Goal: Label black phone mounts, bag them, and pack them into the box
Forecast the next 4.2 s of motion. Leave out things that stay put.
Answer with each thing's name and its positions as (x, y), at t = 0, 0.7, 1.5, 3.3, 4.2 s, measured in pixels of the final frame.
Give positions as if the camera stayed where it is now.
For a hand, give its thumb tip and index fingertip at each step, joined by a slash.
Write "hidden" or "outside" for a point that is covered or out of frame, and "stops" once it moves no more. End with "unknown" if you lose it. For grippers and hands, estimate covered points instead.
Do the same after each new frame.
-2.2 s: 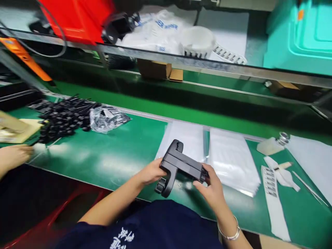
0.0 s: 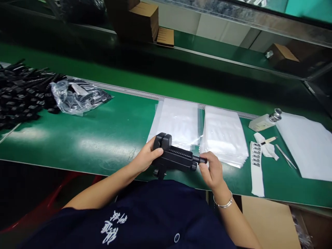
black phone mount: (174, 156) (175, 154) (186, 146) (192, 154) (187, 148)
left hand: (165, 149)/(166, 141) (167, 152)/(165, 140) (174, 138)/(176, 137) (187, 141)/(190, 131) (169, 136)/(178, 142)
right hand: (201, 161)/(198, 155) (202, 156)/(197, 153) (207, 146)/(203, 145) (195, 159)/(194, 147) (203, 153)/(202, 148)

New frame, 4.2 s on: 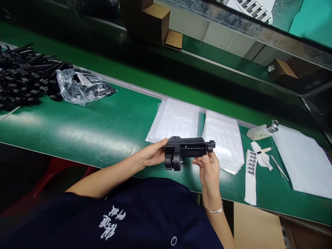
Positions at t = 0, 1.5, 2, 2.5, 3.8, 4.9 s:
black phone mount: (186, 149) (175, 148) (175, 148) (175, 148) (181, 155) (177, 154)
white strip of barcode labels: (251, 176) (247, 175) (240, 196) (235, 193) (247, 179) (247, 179)
small barcode label: hidden hidden hidden (248, 200) (193, 159) (181, 157)
left hand: (170, 135)/(178, 143) (234, 201)/(243, 194) (241, 198)/(244, 188) (246, 203)/(248, 201) (173, 146)/(178, 138) (174, 148)/(179, 140)
right hand: (201, 154)/(200, 150) (249, 196)/(246, 193) (246, 214)/(246, 215) (254, 207)/(252, 202) (202, 156)/(200, 161) (186, 154)/(186, 160)

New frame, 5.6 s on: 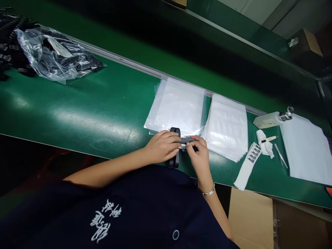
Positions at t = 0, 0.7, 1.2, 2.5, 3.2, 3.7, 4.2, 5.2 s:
black phone mount: (180, 143) (184, 145) (194, 151) (220, 159) (213, 157) (239, 176) (221, 161) (188, 133)
small barcode label: (183, 147) (184, 147) (193, 153) hidden (213, 147) hidden hidden hidden
clear plastic bag: hidden hidden (179, 111) (179, 111) (179, 113) (178, 112) (178, 113) (183, 129)
left hand: (177, 147)/(182, 144) (177, 154)/(182, 150) (172, 135)/(177, 128) unknown
right hand: (189, 143)/(188, 148) (194, 150)/(195, 140) (203, 160)/(210, 150) (230, 159)/(238, 150) (225, 159)/(237, 148) (237, 163)/(234, 149) unknown

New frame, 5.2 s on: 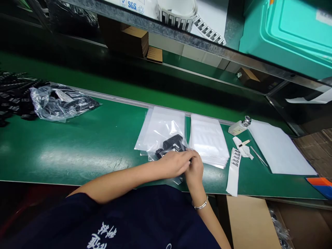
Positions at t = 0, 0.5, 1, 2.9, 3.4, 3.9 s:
black phone mount: (172, 145) (172, 139) (159, 165) outside (266, 225) (258, 213)
small barcode label: hidden hidden (153, 174) outside hidden hidden
clear plastic bag: (169, 144) (190, 166) (180, 163) outside (278, 228) (270, 216)
left hand: (187, 158)/(194, 153) (186, 165)/(198, 157) (159, 169)/(169, 147) (234, 198)/(234, 191) (218, 191)/(225, 190) (218, 191)/(224, 190)
right hand: (184, 156)/(183, 149) (179, 161)/(175, 151) (210, 150)/(213, 140) outside (282, 218)/(280, 221) (267, 206)/(266, 207)

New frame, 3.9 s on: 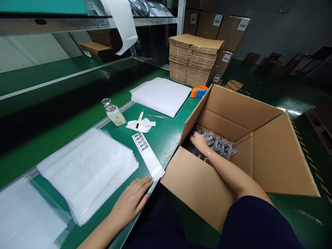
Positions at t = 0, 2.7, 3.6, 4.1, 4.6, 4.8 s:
right hand: (192, 138)/(193, 138) outside outside outside outside outside

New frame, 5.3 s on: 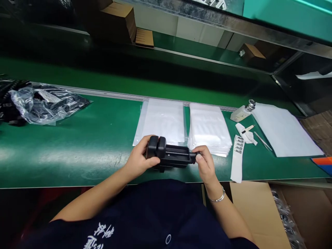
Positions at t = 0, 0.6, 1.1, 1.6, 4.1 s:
black phone mount: (169, 154) (170, 155) (169, 148) (175, 143) (184, 150)
left hand: (162, 160)/(159, 141) (166, 164)/(159, 144) (157, 137)/(159, 136) (159, 132)/(164, 136) (177, 150)/(179, 128)
right hand: (196, 153)/(192, 152) (196, 149)/(190, 154) (195, 151)/(192, 141) (197, 143)/(195, 140) (188, 153)/(185, 144)

